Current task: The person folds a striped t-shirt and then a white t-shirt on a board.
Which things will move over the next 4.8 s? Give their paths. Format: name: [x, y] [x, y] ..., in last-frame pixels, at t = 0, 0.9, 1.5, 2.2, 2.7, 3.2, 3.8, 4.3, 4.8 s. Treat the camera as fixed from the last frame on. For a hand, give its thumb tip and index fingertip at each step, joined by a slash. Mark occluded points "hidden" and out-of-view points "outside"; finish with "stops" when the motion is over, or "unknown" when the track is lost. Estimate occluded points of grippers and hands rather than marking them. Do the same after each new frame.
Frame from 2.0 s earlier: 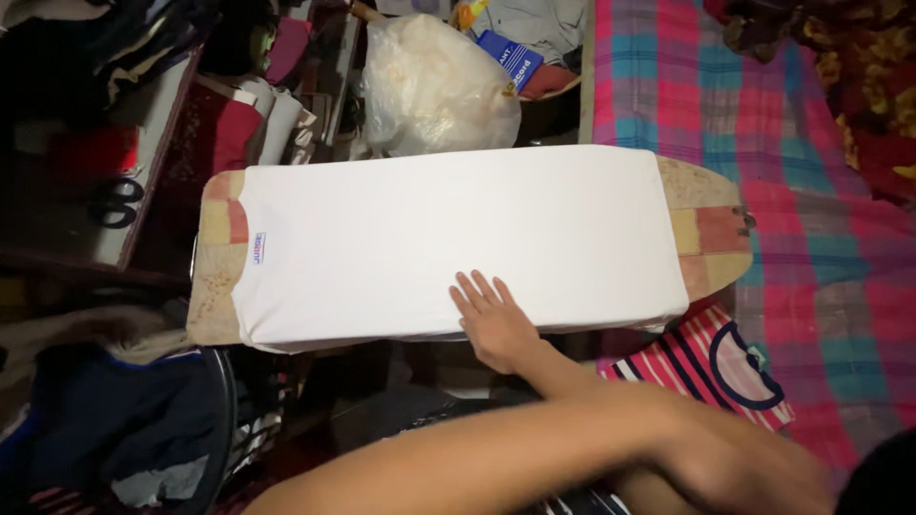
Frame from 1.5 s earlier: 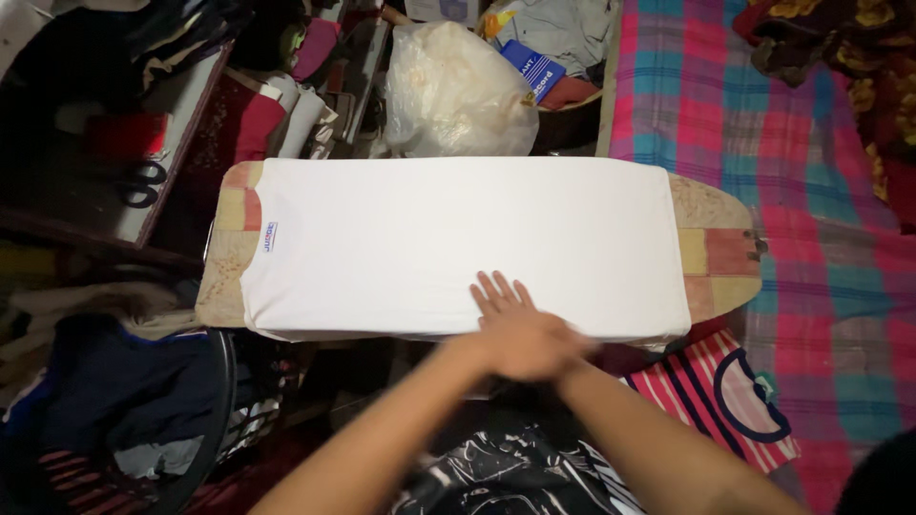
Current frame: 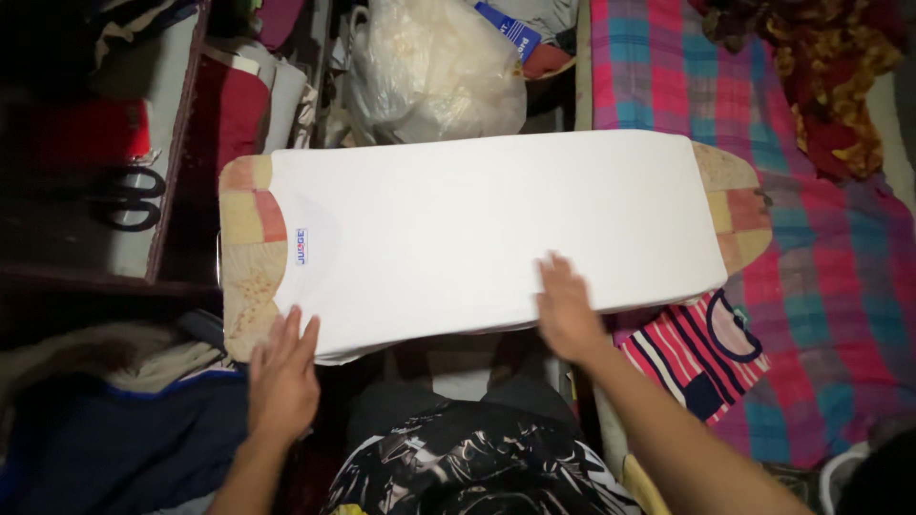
left hand: [309, 359]/[315, 316] [434, 316]/[439, 281] [497, 306]/[499, 283] [289, 372]/[269, 369] [289, 345]/[289, 339] [289, 349]/[295, 351] [290, 350]/[292, 349] [289, 359]/[290, 353] [289, 358]/[285, 354]
right hand: [540, 295]/[545, 261] [587, 304]/[588, 266] [551, 298]/[548, 262] [712, 297]/[732, 282] [701, 290]/[707, 277] [711, 299]/[707, 302] [731, 312]/[730, 314] [727, 311]/[724, 314] [721, 318]/[726, 316]

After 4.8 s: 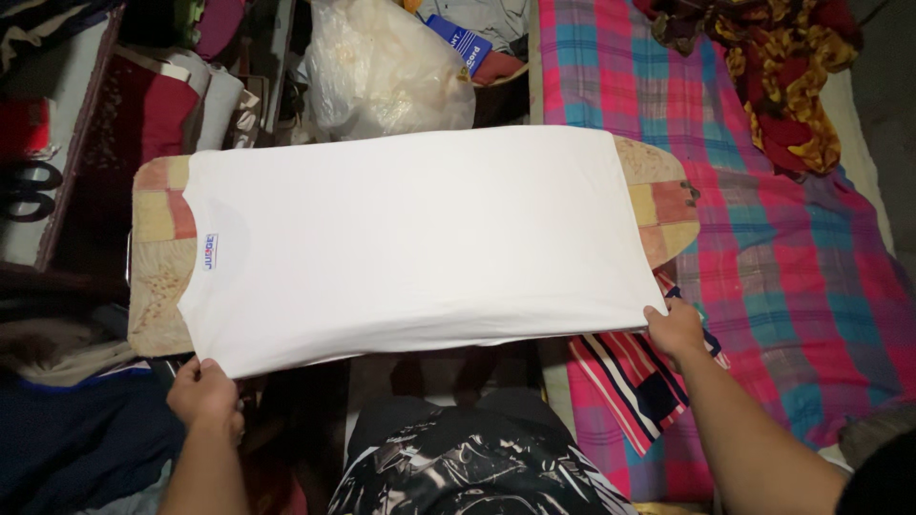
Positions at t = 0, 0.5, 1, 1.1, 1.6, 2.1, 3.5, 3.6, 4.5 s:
left hand: [209, 361]/[208, 358] [295, 298]/[290, 274] [221, 352]/[213, 315] [230, 348]/[222, 315] [419, 290]/[424, 264] [333, 284]/[322, 271] [433, 222]/[426, 197] [426, 222]/[420, 197] [224, 169]/[204, 132]
right hand: [649, 310]/[656, 309] [495, 296]/[499, 262] [577, 301]/[590, 274] [595, 301]/[612, 278] [448, 279]/[444, 246] [630, 241]/[645, 215] [597, 161]/[592, 146] [617, 162]/[616, 150] [487, 246]/[499, 214]

